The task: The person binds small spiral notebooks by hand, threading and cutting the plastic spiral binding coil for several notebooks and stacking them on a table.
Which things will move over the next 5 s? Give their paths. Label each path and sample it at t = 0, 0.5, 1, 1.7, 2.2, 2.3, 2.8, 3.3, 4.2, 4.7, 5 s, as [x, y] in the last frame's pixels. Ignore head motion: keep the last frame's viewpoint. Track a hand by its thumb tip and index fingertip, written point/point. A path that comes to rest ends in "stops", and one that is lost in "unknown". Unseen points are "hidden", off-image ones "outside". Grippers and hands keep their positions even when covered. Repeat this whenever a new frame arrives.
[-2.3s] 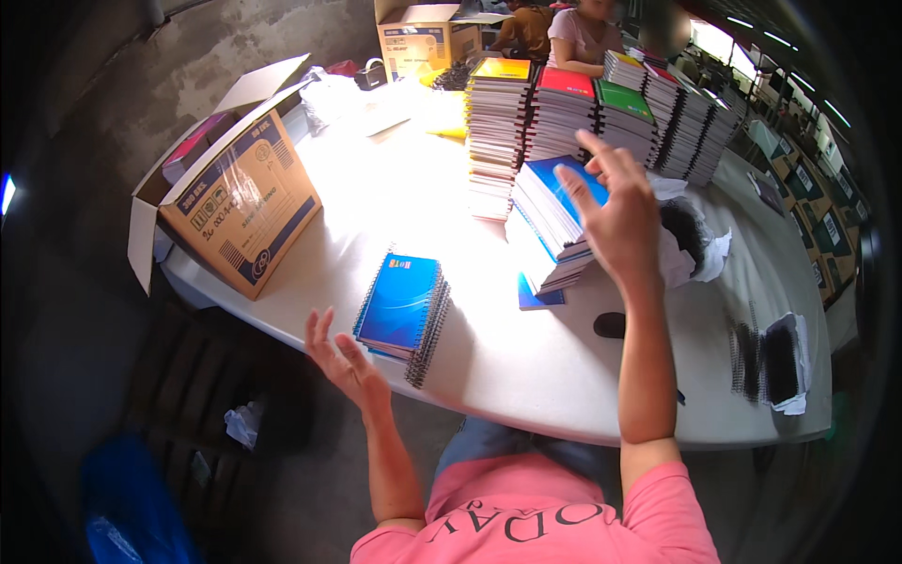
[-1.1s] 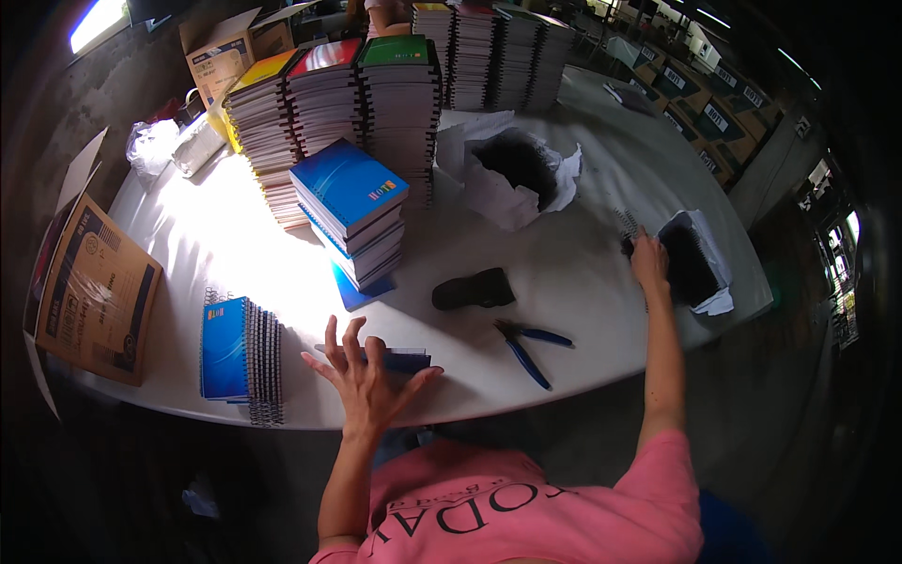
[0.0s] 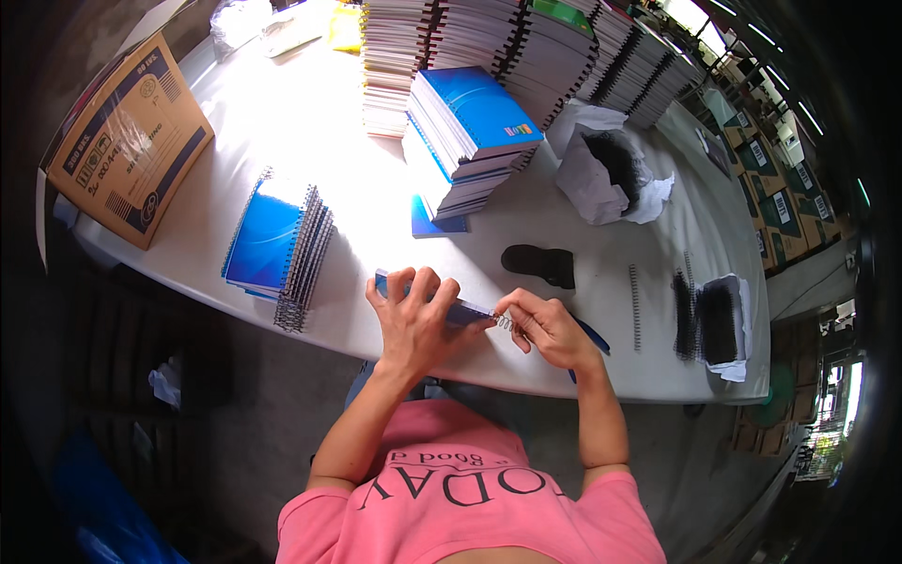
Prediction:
blue-handled cutting pliers: [591, 338] [591, 338] [591, 338] [591, 338] [591, 338] [591, 338] [591, 338] [591, 338] [512, 339] [476, 359] [561, 330]
black rubber pad: [538, 264] [538, 264] [509, 297] [514, 308] [482, 321] [478, 276] [482, 286] [435, 291] [516, 252] stops
small blue notebook: [440, 300] [441, 302] [444, 310] [445, 310] [435, 302] [448, 309] [452, 310] [460, 315] [470, 272] [466, 256] [438, 276]
black spiral coil: [507, 323] [525, 336] [530, 355] [511, 341] [515, 341] [498, 321] [477, 315] [471, 315] [475, 271] [479, 258] [442, 258]
left hand: [483, 324]/[454, 293] [474, 320]/[449, 283] [468, 326]/[438, 298] [468, 327]/[433, 296] [467, 318]/[433, 288] [466, 318]/[432, 289] [466, 317]/[409, 265] [466, 316]/[411, 265] [458, 294]/[442, 284] [459, 296]/[450, 291] [416, 276]/[393, 256]
right hand: [506, 317]/[496, 305] [527, 297]/[516, 263] [507, 309]/[495, 300] [492, 295]/[477, 286] [486, 293]/[468, 288] [488, 295]/[471, 289] [470, 279]/[460, 269] [451, 282]/[438, 272] [503, 362]/[508, 322] [481, 365]/[472, 329] [550, 342]/[564, 312]

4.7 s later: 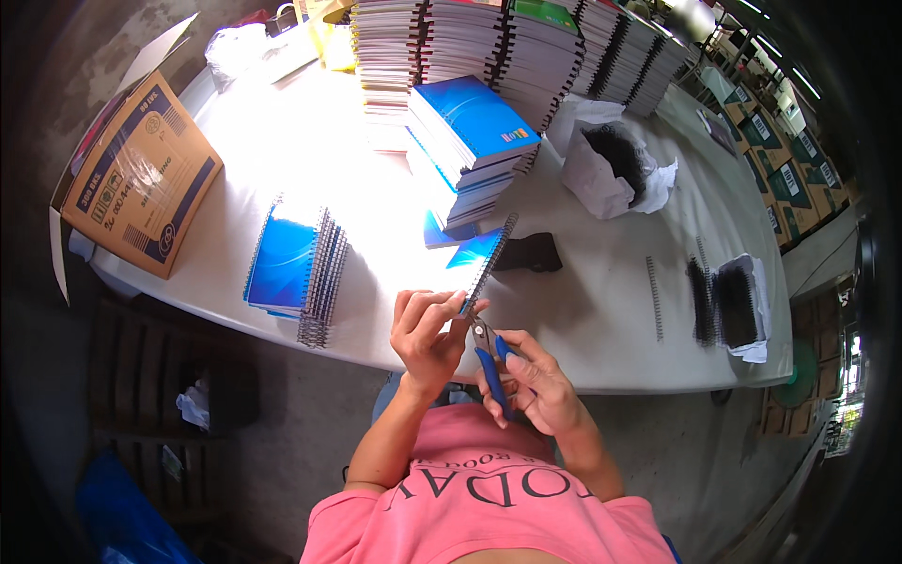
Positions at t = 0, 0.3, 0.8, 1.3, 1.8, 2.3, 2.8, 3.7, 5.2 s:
blue-handled cutting pliers: [492, 361] [576, 327] [601, 333] stops
black rubber pad: [530, 254] [530, 254] [530, 254] [530, 254] [530, 254] [530, 254] [530, 254] [530, 254] [528, 309]
small blue notebook: [476, 262] [451, 284] [341, 270] [278, 253] stops
small blue notebook: [475, 117] [475, 117] [475, 117] [475, 117] [495, 110] [472, 306] [463, 318] [461, 314] [466, 332]
black spiral coil: [489, 264] [453, 266] [307, 244] [253, 244] stops
black spiral coil: [655, 298] [655, 298] [655, 298] [655, 298] [655, 298] [655, 298] [562, 321] [540, 319] [538, 341]
left hand: [473, 301]/[464, 298] [430, 286]/[406, 268] [281, 318]/[268, 294] [249, 293]/[238, 272] [326, 288]/[290, 260] [440, 297]/[455, 288] [507, 330]/[475, 311] [502, 323]/[473, 300] [494, 339]/[453, 316]
right hand: [498, 367]/[488, 333] [567, 339]/[579, 309] [397, 233]/[398, 201] [340, 201]/[337, 162] [514, 111]/[521, 102] [633, 257]/[652, 236] [547, 321]/[538, 294] [526, 319]/[510, 305] [524, 307]/[507, 301]

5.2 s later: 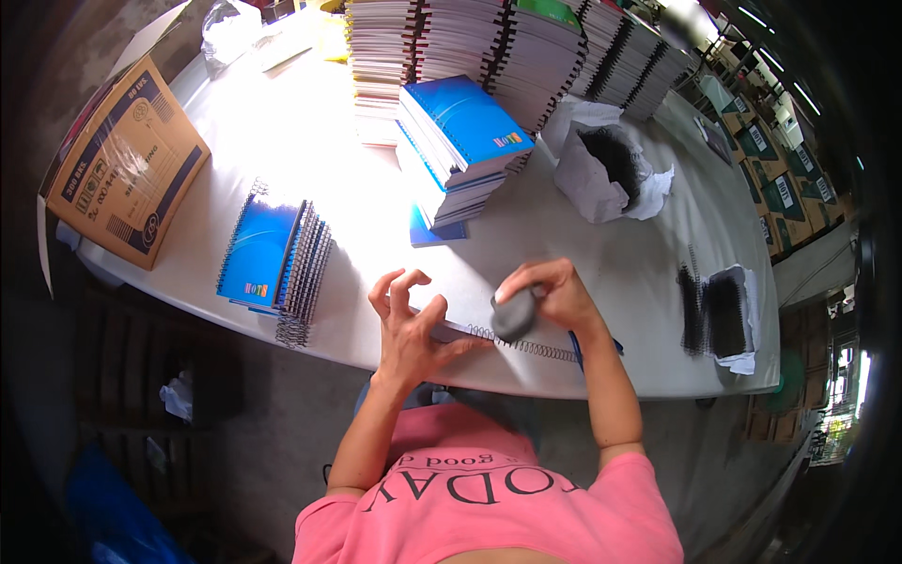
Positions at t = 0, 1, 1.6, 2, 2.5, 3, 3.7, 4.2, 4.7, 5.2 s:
blue-handled cutting pliers: [579, 350] [579, 350] [579, 350] [575, 339] [473, 318] [467, 365] [599, 342] stops
black rubber pad: [516, 313] [447, 281] [472, 260] [508, 262] stops
small blue notebook: [451, 331] [448, 321] [461, 318] [464, 298] [440, 290] [454, 279] [411, 305] [266, 196] [268, 244] [268, 242]
black spiral coil: [524, 345] [479, 327] [468, 307] [474, 284] [464, 280] [469, 264] [415, 264] [346, 261] [299, 259] [301, 254]
left hand: [480, 340]/[438, 315] [466, 329]/[397, 284] [448, 306]/[403, 282] [446, 294]/[385, 248] [430, 302]/[344, 262] [440, 300]/[357, 269] [330, 319]/[272, 285] [204, 297]/[205, 271] [213, 280]/[237, 255] [209, 283]/[235, 253]
right hand: [511, 309]/[494, 303] [466, 288]/[453, 277] [502, 267]/[494, 237] [558, 356]/[577, 323] [464, 351]/[461, 312] [486, 349]/[455, 326] [441, 300]/[466, 236] [237, 234]/[204, 222] [293, 198]/[298, 182] [286, 187]/[301, 181]

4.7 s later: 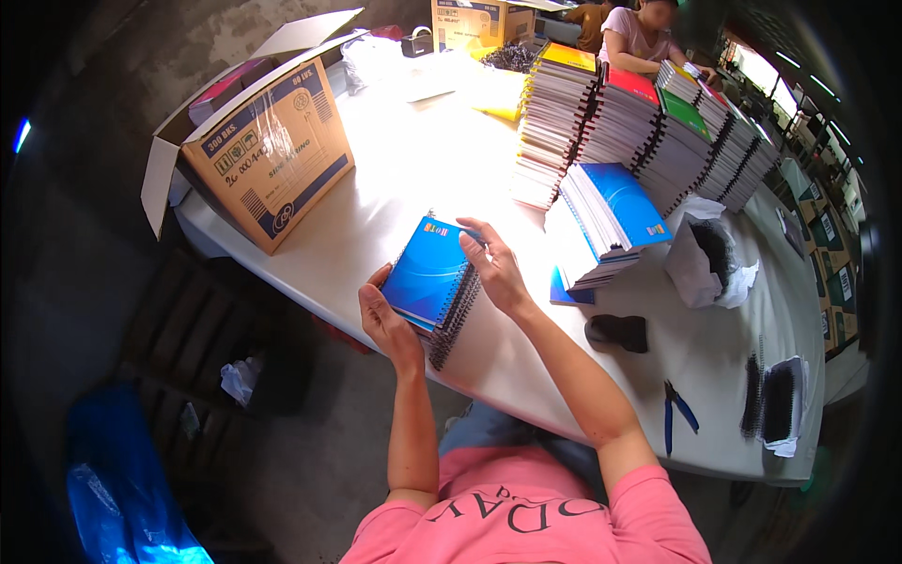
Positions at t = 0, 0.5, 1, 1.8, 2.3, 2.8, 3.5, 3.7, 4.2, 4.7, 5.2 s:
black rubber pad: [616, 333] [616, 333] [616, 333] [616, 333] [616, 333] [616, 333] [616, 333] [613, 333] [636, 381] [603, 386] [633, 323]
small blue notebook: [626, 204] [626, 204] [623, 202] [560, 363] [557, 368] [552, 365] [563, 371] [563, 373] [561, 376] [558, 369] [571, 360]
black spiral coil: hidden hidden hidden hidden [768, 341] [625, 372] [604, 389] [627, 399] [629, 408] [617, 409] [592, 354]
left hand: [367, 287]/[389, 271] [363, 289]/[387, 269] [426, 338]/[407, 310] [550, 366]/[559, 350] [586, 380]/[557, 354] [581, 379]/[561, 354] [588, 390]/[565, 348] [589, 389]/[565, 352] [583, 391]/[552, 363] [582, 388]/[554, 359] [584, 365]/[570, 347]
right hand: [465, 237]/[461, 222] [459, 224]/[463, 222] [643, 209]/[646, 212] [740, 387]/[757, 379] [762, 353]/[767, 329] [612, 372]/[611, 357] [608, 388]/[601, 374] [631, 348]/[619, 326] [612, 370]/[605, 363] [608, 365]/[600, 357] [625, 356]/[639, 329]

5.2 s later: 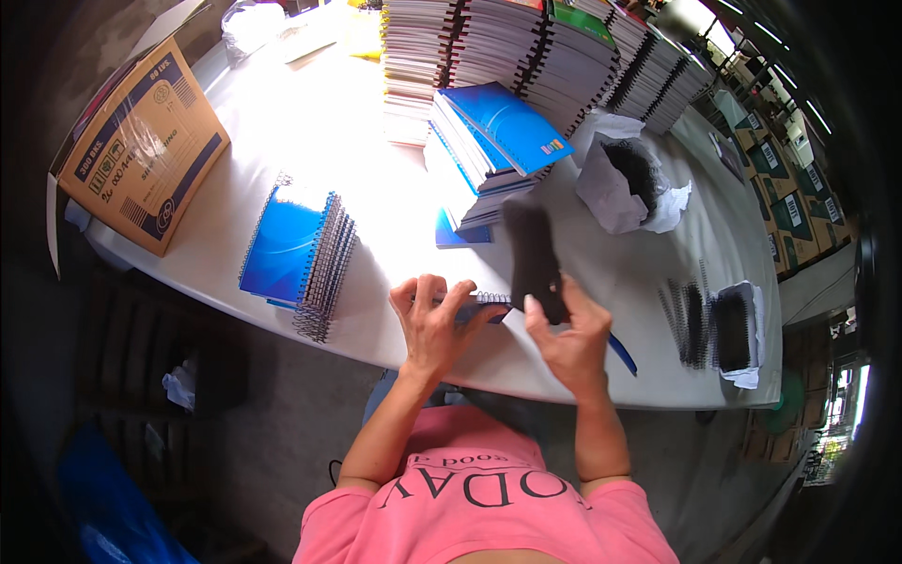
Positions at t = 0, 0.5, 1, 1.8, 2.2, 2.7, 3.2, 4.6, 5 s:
blue-handled cutting pliers: [620, 352] [620, 352] [620, 352] [620, 352] [620, 352] [620, 352] [620, 352] [592, 331] [610, 341]
black rubber pad: [534, 261] [616, 356] [510, 308] [512, 326] [510, 328] [461, 304] [538, 275] stops
small blue notebook: [472, 309] [479, 321] [476, 327] [456, 316] [457, 317] [478, 333] [472, 322] [460, 278] [408, 286]
black spiral coil: [496, 299] [540, 333] [548, 360] [539, 354] [535, 352] [496, 339] [492, 317] [475, 250] [399, 240]
left hand: [490, 312]/[468, 295] [479, 318]/[471, 300] [475, 326]/[465, 305] [470, 326]/[450, 291] [469, 325]/[442, 289] [473, 327]/[422, 285] [446, 301]/[425, 270] [415, 274]/[342, 238] [330, 306]/[312, 284]
right hand: [530, 300]/[543, 267] [576, 314]/[579, 297] [507, 315]/[501, 306] [505, 313]/[495, 303] [498, 309]/[488, 297] [475, 295]/[462, 283] [573, 300]/[590, 262] [582, 338]/[598, 313] [459, 270]/[474, 219]

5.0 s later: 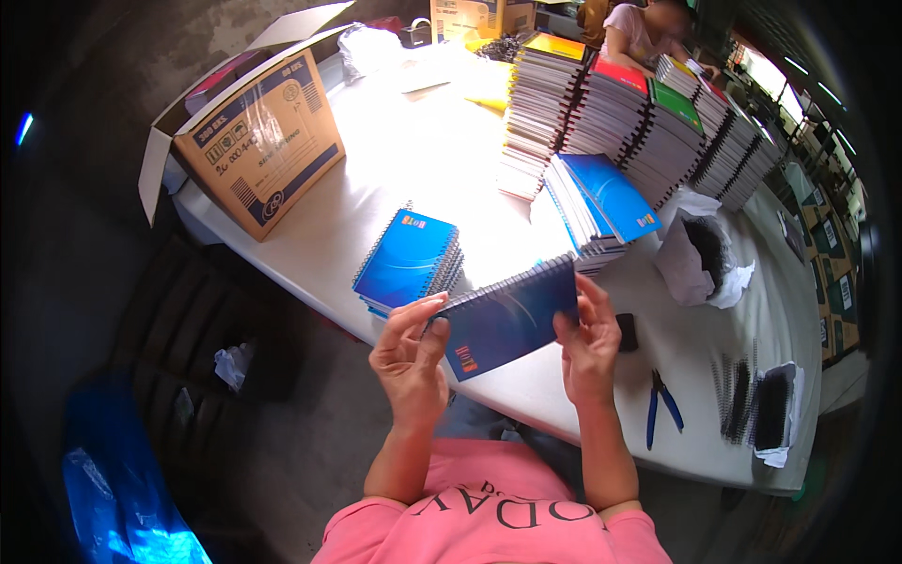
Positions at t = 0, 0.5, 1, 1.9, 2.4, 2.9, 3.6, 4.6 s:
black rubber pad: [626, 333] [626, 333] [626, 333] [626, 333] [626, 333] [626, 333] [626, 333] [597, 333]
small blue notebook: [510, 320] [406, 256] stops
small blue notebook: [610, 196] [610, 196] [637, 183] [535, 344] [532, 347] [537, 351] [539, 349] [553, 364]
black spiral coil: [510, 279] [380, 236] stops
black spiral coil: hidden hidden hidden [732, 346] [663, 340] [607, 361] [615, 360] [618, 387]
left hand: [440, 324]/[429, 302] [360, 283]/[349, 266] [430, 313]/[396, 273] [559, 361]/[530, 327] [557, 354]/[534, 336] [572, 367]/[552, 349] [572, 367]/[555, 342] [573, 380]/[548, 348]
right hand: [553, 314]/[570, 273] [448, 225]/[453, 196] [648, 190]/[654, 194] [727, 365]/[732, 356] [670, 348]/[671, 329] [594, 366]/[595, 350] [594, 363]/[593, 348] [614, 345]/[604, 317]

